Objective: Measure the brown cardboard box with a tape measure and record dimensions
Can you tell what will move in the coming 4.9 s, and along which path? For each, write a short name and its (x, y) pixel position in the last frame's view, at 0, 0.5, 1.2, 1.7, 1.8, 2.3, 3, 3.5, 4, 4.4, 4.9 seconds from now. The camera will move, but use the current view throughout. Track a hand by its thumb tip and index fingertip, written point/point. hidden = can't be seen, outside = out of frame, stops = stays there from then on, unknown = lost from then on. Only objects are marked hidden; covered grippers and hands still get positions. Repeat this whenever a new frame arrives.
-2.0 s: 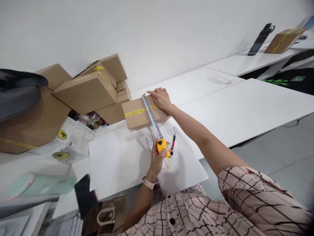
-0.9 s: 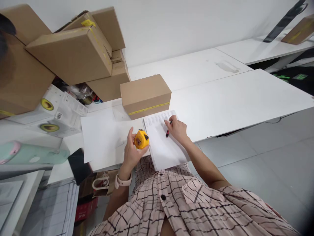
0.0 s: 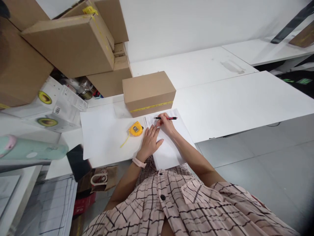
yellow tape measure: (136, 129) (136, 129) (136, 129) (136, 129) (136, 129) (136, 129) (136, 129) (136, 129) (136, 129) (139, 127) (156, 138)
red and black pen: (166, 118) (165, 119) (165, 119) (166, 119) (165, 119) (166, 119) (166, 119) (166, 119) (175, 127) (168, 129) (168, 129)
right hand: (161, 113)/(160, 118) (157, 118)/(162, 121) (158, 119)/(162, 122) (158, 119)/(163, 122) (159, 119)/(163, 122) (159, 120)/(163, 122) (160, 119)/(164, 122) (159, 119)/(163, 122) (175, 126)/(170, 122) (180, 126)/(174, 122) (163, 133)/(162, 130)

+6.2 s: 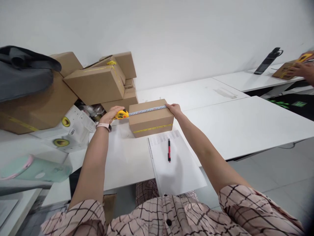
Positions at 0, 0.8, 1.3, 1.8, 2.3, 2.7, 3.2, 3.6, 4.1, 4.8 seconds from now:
small brown cardboard box with yellow tape: (151, 118) (151, 118) (151, 118) (151, 118) (154, 117) (149, 111) (149, 111) (148, 111) (154, 124) (157, 117)
yellow tape measure: (122, 115) (156, 139) (159, 132) (142, 139) (131, 127) (159, 140) (171, 144) (171, 145) (154, 180) (162, 179)
left hand: (124, 108)/(124, 109) (155, 131)/(157, 135) (158, 121)/(159, 125) (140, 132)/(139, 130) (127, 120)/(130, 123) (159, 134)/(159, 132) (173, 139)/(170, 136) (174, 141)/(171, 137) (157, 180)/(154, 167) (167, 187)/(157, 158)
right hand: (165, 104)/(170, 108) (155, 96)/(153, 97) (153, 101)/(152, 105) (176, 95)/(171, 99) (166, 100)/(168, 99) (160, 92)/(158, 97) (155, 92)/(157, 98) (156, 91)/(158, 98) (166, 117)/(166, 116) (172, 149)/(172, 153)

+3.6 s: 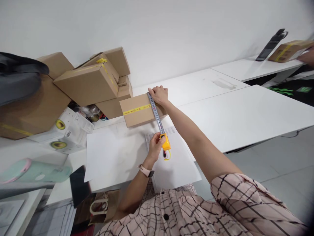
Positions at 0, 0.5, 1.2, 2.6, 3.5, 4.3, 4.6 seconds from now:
small brown cardboard box with yellow tape: (142, 109) (148, 123) (150, 116) stops
yellow tape measure: (165, 142) (148, 178) (155, 176) (142, 143) stops
red and black pen: (164, 153) (164, 153) (164, 153) (164, 141) (164, 136) stops
left hand: (166, 138)/(164, 135) (151, 178)/(149, 165) (160, 183)/(151, 156) (170, 166)/(165, 148) (169, 162)/(165, 148) stops
right hand: (148, 88)/(150, 95) (157, 114)/(158, 114) (165, 147)/(166, 150) (167, 136)/(164, 139) (159, 137)/(164, 139) stops

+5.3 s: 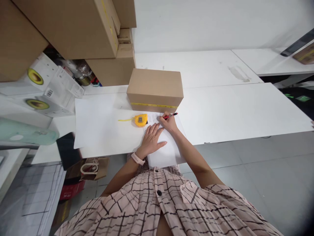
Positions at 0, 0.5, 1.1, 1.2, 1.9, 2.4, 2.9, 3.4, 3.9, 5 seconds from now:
yellow tape measure: (141, 120) (141, 120) (141, 120) (141, 120) (141, 120) (142, 119) (157, 126) (126, 92) (117, 78) (117, 84)
red and black pen: (168, 116) (168, 116) (169, 116) (169, 116) (176, 122) (174, 133) stops
left hand: (165, 142)/(163, 129) (165, 142)/(163, 129) (165, 142)/(163, 129) (165, 142)/(163, 129) (165, 141)/(163, 130) (146, 122)/(140, 111) (161, 131)/(157, 117) (127, 86)/(122, 81) (117, 67)/(114, 71) (119, 75)/(123, 80)
right hand: (161, 117)/(164, 119) (161, 117)/(165, 119) (161, 117)/(165, 119) (161, 117)/(165, 119) (166, 118)/(168, 120) (182, 129)/(174, 123) (164, 121)/(161, 118) (195, 78)/(196, 78) (176, 81)/(179, 82) (175, 78)/(178, 84)

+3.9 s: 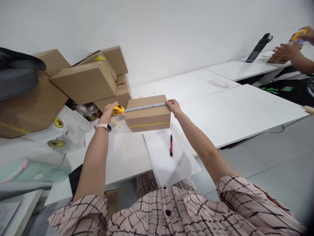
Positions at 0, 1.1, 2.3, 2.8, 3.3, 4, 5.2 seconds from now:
small brown cardboard box with yellow tape: (148, 113) (149, 115) (154, 118) stops
yellow tape measure: (118, 110) (119, 115) (126, 120) (118, 121) (122, 121) (126, 129) (168, 133)
left hand: (118, 102)/(116, 106) (120, 108)/(123, 110) (126, 113)/(126, 115) unknown
right hand: (165, 102)/(167, 102) (163, 100)/(167, 104) (167, 103)/(171, 105) (167, 102)/(171, 104) (168, 102)/(172, 103) (167, 94)/(170, 98) unknown

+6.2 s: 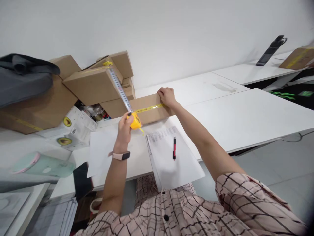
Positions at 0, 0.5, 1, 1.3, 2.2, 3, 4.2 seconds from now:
small brown cardboard box with yellow tape: (150, 109) (149, 109) (148, 109) (148, 109) (154, 118) stops
yellow tape measure: (135, 122) (166, 138) (166, 138) (167, 139) (160, 181) (150, 151) (147, 152)
red and black pen: (174, 148) (174, 148) (174, 148) (174, 148) (174, 148) (175, 147) (172, 132)
left hand: (135, 116)/(135, 114) (169, 132)/(167, 131) (170, 134)/(167, 132) (171, 135)/(168, 132) (164, 192)/(162, 171) (151, 155)/(151, 142) (174, 155)/(169, 143)
right hand: (159, 91)/(158, 95) (157, 90)/(156, 94) (153, 91)/(156, 96) (154, 91)/(156, 96) (182, 116)/(173, 118) (175, 145)/(173, 142) (165, 133)/(169, 136)

